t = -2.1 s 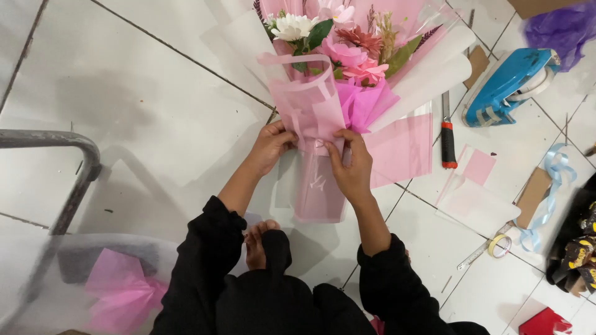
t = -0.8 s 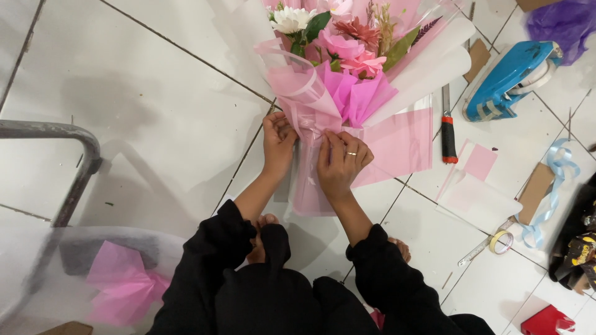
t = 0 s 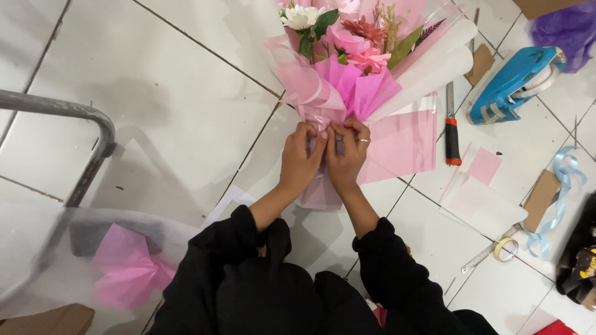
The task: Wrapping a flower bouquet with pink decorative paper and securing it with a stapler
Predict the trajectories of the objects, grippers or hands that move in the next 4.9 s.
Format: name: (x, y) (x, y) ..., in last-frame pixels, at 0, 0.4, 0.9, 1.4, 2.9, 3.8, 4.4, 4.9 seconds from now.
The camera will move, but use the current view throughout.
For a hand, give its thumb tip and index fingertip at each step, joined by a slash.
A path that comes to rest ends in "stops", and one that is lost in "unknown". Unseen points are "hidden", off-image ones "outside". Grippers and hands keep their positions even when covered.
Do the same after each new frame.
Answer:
right hand: (331, 127)/(333, 126) (335, 130)/(338, 129) (315, 103)/(324, 63) (313, 105)/(309, 80) (325, 109)/(329, 55) (338, 121)/(338, 117) (339, 119)/(342, 108) (348, 130)/(344, 124)

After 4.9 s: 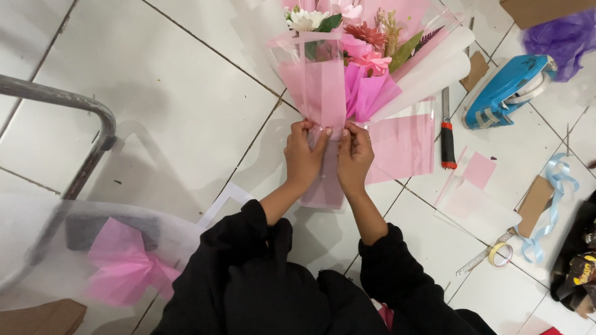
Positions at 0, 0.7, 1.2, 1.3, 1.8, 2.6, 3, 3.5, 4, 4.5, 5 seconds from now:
left hand: (331, 131)/(311, 127) (322, 129)/(311, 127) (324, 129)/(311, 127) (324, 130)/(312, 128) (324, 129)/(313, 129) (324, 130)/(315, 130) (323, 129)/(315, 129) (319, 127)/(311, 128) (315, 127)/(310, 130) (320, 129)/(310, 130) (323, 130)/(310, 131)
right hand: (348, 130)/(345, 124) (339, 131)/(341, 130) (342, 132)/(343, 132) (342, 131)/(343, 132) (341, 132)/(344, 130) (340, 133)/(342, 131) (340, 132)/(341, 132) (336, 133)/(338, 131) stops

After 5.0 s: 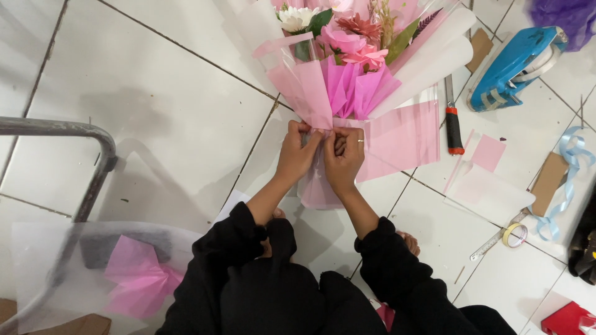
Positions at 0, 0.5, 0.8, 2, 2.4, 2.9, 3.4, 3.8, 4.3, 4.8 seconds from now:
right hand: (333, 133)/(334, 131) (332, 137)/(338, 134) (327, 136)/(337, 133) (322, 139)/(323, 138) (324, 136)/(329, 126) (327, 132)/(326, 128) (325, 129)/(328, 127) (326, 132)/(327, 126) (329, 133)/(335, 133) (336, 152)/(358, 139)

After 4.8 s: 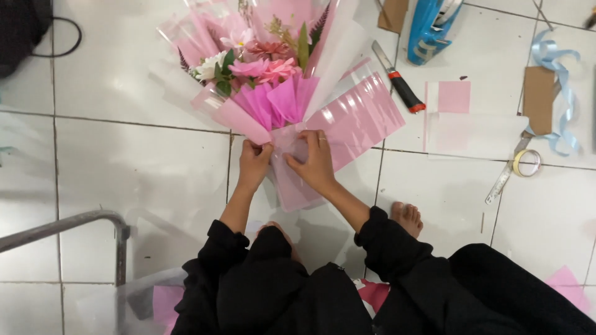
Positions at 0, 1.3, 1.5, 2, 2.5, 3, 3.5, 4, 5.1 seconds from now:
light pink wrapping sheet with clear border: (235, 116) (250, 99) (252, 101) (257, 101) (257, 104) (259, 104) (256, 104) (257, 103) (259, 94)
left hand: (270, 145)/(261, 145) (291, 125)/(279, 126) (291, 126)/(279, 127) (299, 123)/(289, 127) (298, 125)/(284, 127) (298, 125)/(285, 125) (296, 126)/(286, 130) (297, 124)/(288, 129) (299, 117)/(287, 120)
right hand: (285, 157)/(299, 139) (316, 150)/(329, 127) (313, 151)/(328, 128) (352, 137)/(348, 123) (421, 85)/(420, 82) (441, 34)/(444, 32) (441, 34)/(446, 30) stops

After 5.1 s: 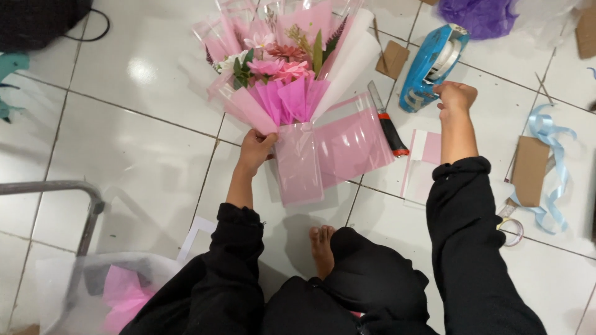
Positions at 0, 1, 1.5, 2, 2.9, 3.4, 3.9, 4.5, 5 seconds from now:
right hand: (434, 88)/(442, 85) (419, 111)/(428, 91) (424, 116)/(444, 82) (283, 138)/(310, 115) (280, 138)/(298, 119) (296, 134)/(297, 116) (295, 134)/(295, 126) (278, 135)/(276, 122) (276, 132)/(275, 117)

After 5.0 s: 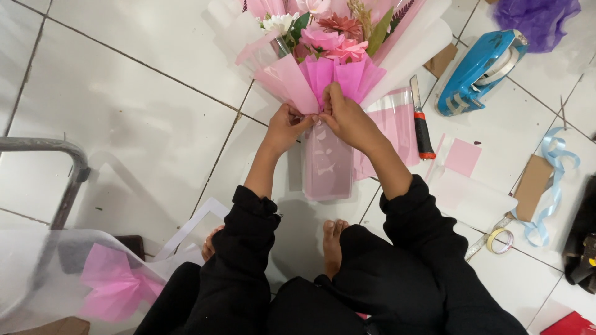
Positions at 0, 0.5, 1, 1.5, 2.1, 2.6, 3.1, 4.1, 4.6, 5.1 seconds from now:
left hand: (319, 115)/(305, 115) (320, 117)/(304, 116) (320, 117)/(305, 117) (319, 120)/(304, 118) (314, 115)/(303, 116) (316, 117)/(304, 116) (316, 116)/(304, 118) (313, 114)/(301, 116) (300, 116)/(289, 118) (306, 117)/(296, 118)
right hand: (321, 119)/(326, 102) (322, 122)/(322, 102) (322, 119)/(323, 99) (318, 123)/(319, 101) (318, 117)/(332, 108) (328, 121)/(335, 120) (333, 115)/(338, 119) (387, 124)/(389, 127) (480, 97)/(486, 95) (488, 85)/(493, 87)

